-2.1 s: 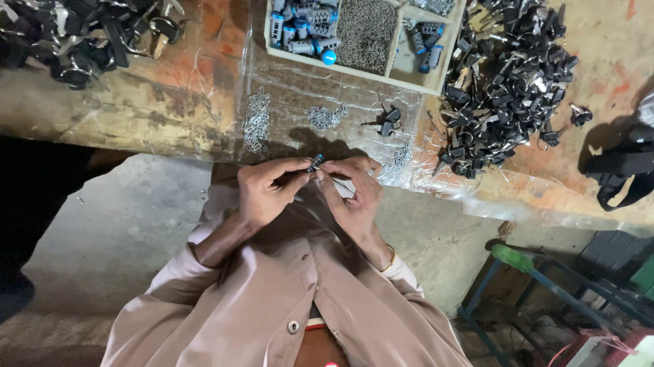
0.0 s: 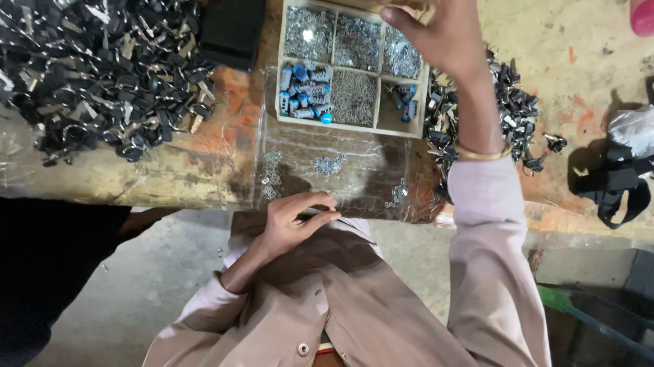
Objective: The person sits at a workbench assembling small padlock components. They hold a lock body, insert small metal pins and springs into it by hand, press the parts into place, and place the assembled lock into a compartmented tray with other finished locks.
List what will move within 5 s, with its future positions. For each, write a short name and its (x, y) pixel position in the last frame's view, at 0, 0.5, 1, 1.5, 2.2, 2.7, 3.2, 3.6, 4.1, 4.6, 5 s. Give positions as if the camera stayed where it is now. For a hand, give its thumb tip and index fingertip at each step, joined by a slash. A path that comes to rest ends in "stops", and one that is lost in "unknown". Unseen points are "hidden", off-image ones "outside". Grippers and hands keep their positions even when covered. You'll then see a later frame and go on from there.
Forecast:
black-headed keys on a ring: hidden hidden (448, 175) (405, 156) hidden hidden hidden hidden hidden hidden hidden
left hand: (335, 214)/(329, 200) (334, 198)/(336, 186) (362, 109)/(369, 106) (392, 108)/(391, 102) (344, 110)/(346, 93) (345, 110)/(344, 93) (345, 115)/(341, 101) stops

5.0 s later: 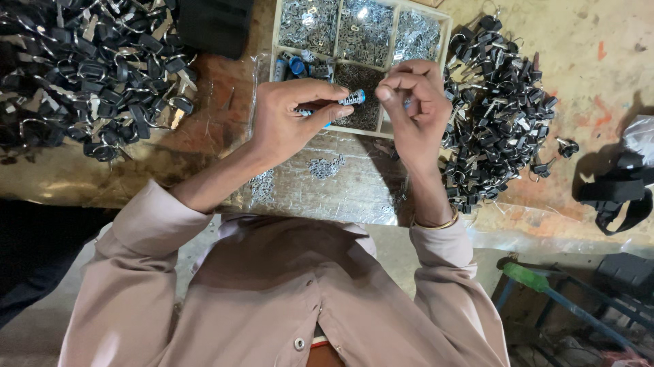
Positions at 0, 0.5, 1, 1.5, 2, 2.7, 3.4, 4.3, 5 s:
right hand: (375, 93)/(380, 87) (354, 106)/(350, 101) (370, 97)/(370, 85) (369, 97)/(373, 93) (358, 102)/(359, 92) (364, 104)/(367, 94) (360, 101)/(361, 93) (367, 105)/(395, 65) (411, 98)/(410, 85)

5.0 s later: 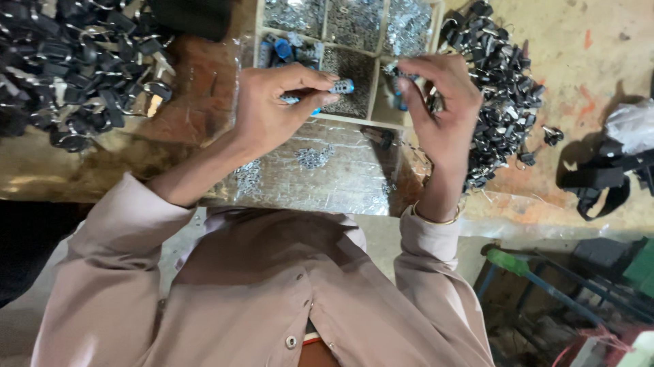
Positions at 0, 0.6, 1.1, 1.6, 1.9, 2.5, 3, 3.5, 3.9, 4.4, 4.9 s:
grey lock cylinder with blue cap: (341, 87) (337, 83) (278, 178) (286, 212) (285, 207) (287, 202) (294, 197) (252, 202) (275, 202) (304, 200) (296, 202)
left hand: (331, 95)/(329, 84) (327, 90)/(324, 77) (270, 187)/(261, 177) (281, 218)/(280, 206) (280, 214)/(277, 201) (283, 211)/(278, 198) (285, 209)/(284, 195) (250, 215)/(243, 204) (269, 212)/(267, 200) (296, 211)/(295, 196) (291, 212)/(287, 198)
right hand: (400, 84)/(399, 71) (380, 161)/(384, 147) (321, 187)/(337, 157) (319, 205)/(341, 172) (315, 204)/(336, 167) (324, 220)/(327, 214) (304, 206)/(304, 184) (278, 212)/(271, 191) (302, 214)/(303, 209) (313, 209)/(324, 197) (323, 192)/(335, 170)

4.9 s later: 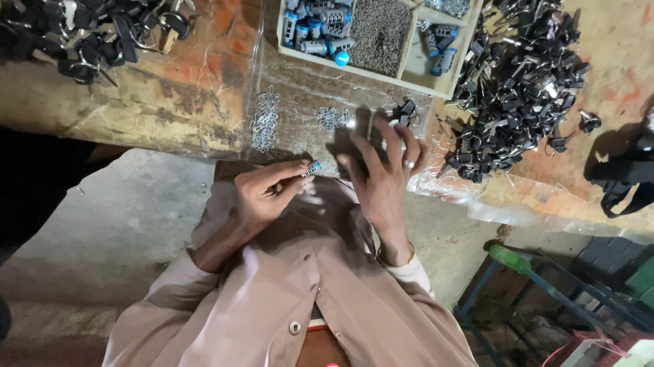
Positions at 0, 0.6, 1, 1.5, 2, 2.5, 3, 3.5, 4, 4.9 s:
grey lock cylinder with blue cap: (312, 168) (309, 168) (310, 168) (312, 165) (314, 164) (321, 173) (310, 169) (306, 168) (310, 164) (257, 163)
left hand: (305, 179)/(303, 163) (304, 180)/(300, 164) (305, 179)/(302, 163) (306, 178)/(303, 161) (308, 175)/(305, 161) (310, 182)/(312, 173) (303, 181)/(301, 165) (301, 178)/(299, 163) (305, 174)/(301, 160) (257, 174)/(247, 162)
right hand: (340, 160)/(356, 138) (334, 181)/(351, 147) (343, 171)/(359, 156) (340, 186)/(345, 181) (327, 176)/(331, 166) (331, 190)/(333, 179) (362, 190)/(382, 172) (364, 190)/(371, 182) (332, 178)/(333, 169) (286, 170)/(300, 143)

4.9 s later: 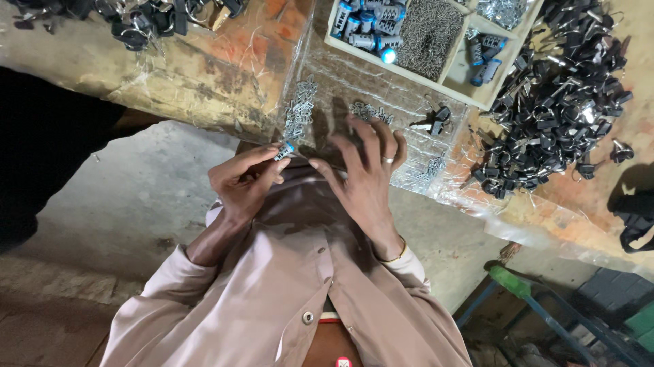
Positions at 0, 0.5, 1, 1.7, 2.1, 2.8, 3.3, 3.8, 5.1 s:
grey lock cylinder with blue cap: (283, 152) (337, 165) (344, 165) (339, 162) (339, 161) (343, 161) (351, 174) (347, 172) hidden
black-headed keys on a ring: (435, 120) (435, 120) (435, 120) (435, 120) (435, 120) (435, 120) (435, 120) (442, 133) outside
left hand: (281, 163)/(273, 149) (328, 174)/(327, 159) (334, 173)/(337, 159) (331, 173)/(331, 158) (332, 172)/(332, 156) (327, 172)/(333, 157) (334, 179)/(341, 173) (337, 173)/(347, 164) (356, 171)/(355, 162)
right hand: (311, 163)/(329, 137) (364, 173)/(368, 168) (349, 175)/(370, 159) (360, 174)/(387, 147) (361, 186)/(364, 180) (344, 177)/(363, 156) (343, 185)/(358, 168) (423, 148)/(443, 141) outside

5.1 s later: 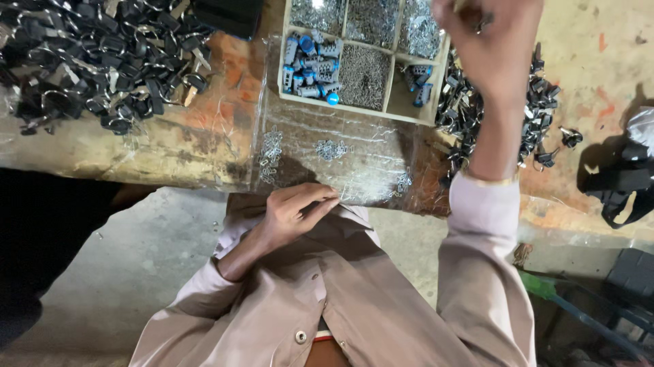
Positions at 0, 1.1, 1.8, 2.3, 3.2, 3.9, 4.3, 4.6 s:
grey lock cylinder with blue cap: hidden hidden (383, 70) (350, 70) (353, 87) (358, 81) stops
black-headed keys on a ring: hidden (458, 168) (406, 137) (400, 141) stops
left hand: (333, 200)/(330, 193) (383, 83)/(399, 77) (378, 75)/(379, 62) (341, 82)/(344, 61) (351, 97)/(348, 79) stops
right hand: (442, 28)/(445, 21) (450, 156)/(459, 164) (392, 132)/(396, 121) (375, 84)/(378, 76) (365, 87)/(360, 76) (372, 90)/(374, 75) (376, 83)/(379, 75) (376, 84)/(378, 75)

